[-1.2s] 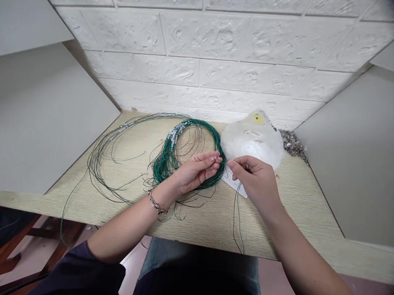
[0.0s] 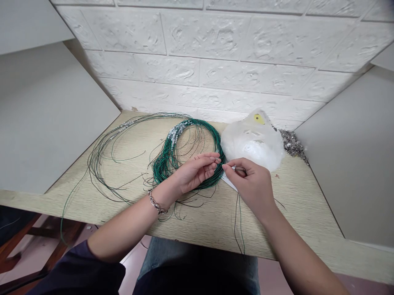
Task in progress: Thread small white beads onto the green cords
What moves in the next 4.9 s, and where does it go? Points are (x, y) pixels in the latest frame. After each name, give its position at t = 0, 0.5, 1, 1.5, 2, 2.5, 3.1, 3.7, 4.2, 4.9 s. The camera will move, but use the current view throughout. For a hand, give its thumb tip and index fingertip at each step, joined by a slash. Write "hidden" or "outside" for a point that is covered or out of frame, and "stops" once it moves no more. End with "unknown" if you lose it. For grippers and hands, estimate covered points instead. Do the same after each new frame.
single green cord with white beads: (238, 193) (237, 193) (238, 194) (238, 194) (238, 194) (238, 194) (238, 194) (238, 195) (239, 202) (236, 201)
left hand: (214, 161)/(218, 156) (215, 163)/(220, 157) (215, 164)/(219, 158) (215, 164)/(219, 158) (219, 163)/(223, 159) (217, 161)/(220, 158) (216, 162)/(221, 158) (220, 165)/(222, 161) stops

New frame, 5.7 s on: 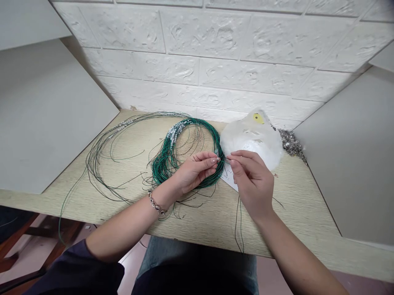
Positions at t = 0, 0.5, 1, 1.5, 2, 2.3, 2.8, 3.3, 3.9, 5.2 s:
single green cord with white beads: (239, 196) (239, 203) (239, 205) (238, 205) (238, 205) (238, 207) (239, 206) (237, 201) (221, 174) (218, 173)
left hand: (216, 162)/(216, 159) (219, 164)/(218, 161) (220, 165)/(217, 162) (219, 165)/(216, 163) (219, 165)/(216, 163) (219, 166)/(217, 163) (219, 166)/(220, 161) (220, 164)/(218, 168) (204, 148)/(203, 149) (203, 147)/(201, 151)
right hand: (232, 164)/(226, 160) (228, 166)/(225, 170) (228, 167)/(225, 170) (228, 167)/(226, 171) (228, 167)/(226, 171) (227, 168)/(225, 171) (225, 166)/(222, 169) (220, 165)/(216, 162) (220, 161)/(216, 164) (218, 173)/(214, 172)

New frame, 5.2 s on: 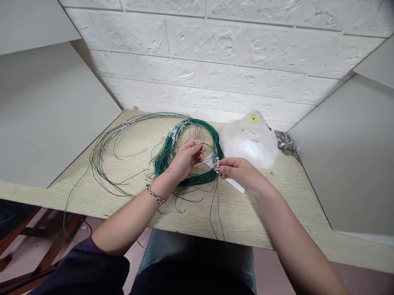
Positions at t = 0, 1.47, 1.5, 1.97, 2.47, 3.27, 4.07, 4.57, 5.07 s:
single green cord with white beads: (218, 169) (225, 171) (226, 171) (230, 177) (243, 195) (245, 179) (242, 185) stops
left hand: (204, 144)/(202, 148) (216, 155)/(214, 159) (216, 155)/(215, 159) (218, 157)/(216, 161) (248, 151)/(250, 152) (239, 146)/(237, 149) (221, 156)/(219, 156) stops
right hand: (218, 169)/(214, 168) (223, 155)/(220, 158) (224, 154)/(221, 158) (221, 156)/(221, 159) (241, 176)/(237, 178) (245, 150)/(245, 155) (234, 157)/(232, 154) (231, 161)/(231, 165) (231, 160)/(230, 165)

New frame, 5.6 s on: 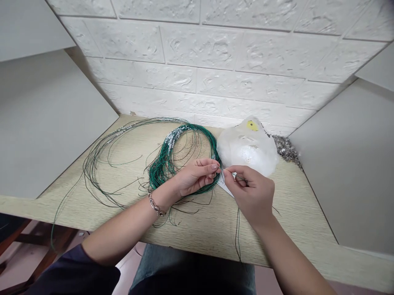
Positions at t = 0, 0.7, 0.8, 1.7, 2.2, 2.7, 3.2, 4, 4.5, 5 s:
right hand: (228, 172)/(226, 175) (226, 171)/(224, 173) (226, 171)/(225, 172) (227, 170)/(224, 172) (231, 180)/(228, 174) (227, 171)/(226, 174) stops

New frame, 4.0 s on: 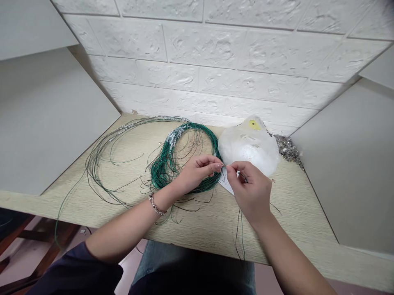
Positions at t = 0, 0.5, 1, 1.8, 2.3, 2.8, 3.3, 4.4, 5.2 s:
single green cord with white beads: (239, 209) (237, 208) (234, 203) (232, 200) (212, 179) (211, 176) (212, 176) (214, 185) (235, 185)
left hand: (222, 166)/(223, 167) (221, 165)/(222, 167) (222, 165)/(221, 169) (217, 159)/(212, 168) (200, 147)/(199, 150) (199, 147)/(198, 149) (202, 147)/(201, 151) (212, 152)/(206, 162) (211, 149)/(216, 137)
right hand: (230, 169)/(229, 173) (227, 170)/(225, 173) (228, 169)/(226, 172) (223, 168)/(221, 169) (217, 170)/(211, 173) (209, 180)/(209, 184) (212, 175)/(209, 175) (211, 174)/(211, 178) (233, 176)/(233, 183)

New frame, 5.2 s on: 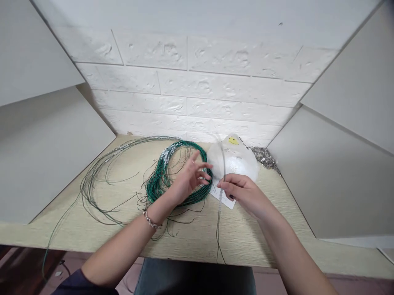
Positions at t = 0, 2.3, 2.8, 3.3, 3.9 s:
single green cord with white beads: (221, 192) (279, 191) stops
coiled bundle of green cords: (180, 173) (180, 176) (180, 175) (176, 174) (170, 173)
loose bunch of thin green cords: (103, 161) (103, 161) (103, 161) (103, 161) (116, 160)
left hand: (200, 164)/(204, 153) (168, 161)/(164, 166) (163, 160)/(162, 160) (167, 159)/(163, 154) (156, 155)/(153, 143)

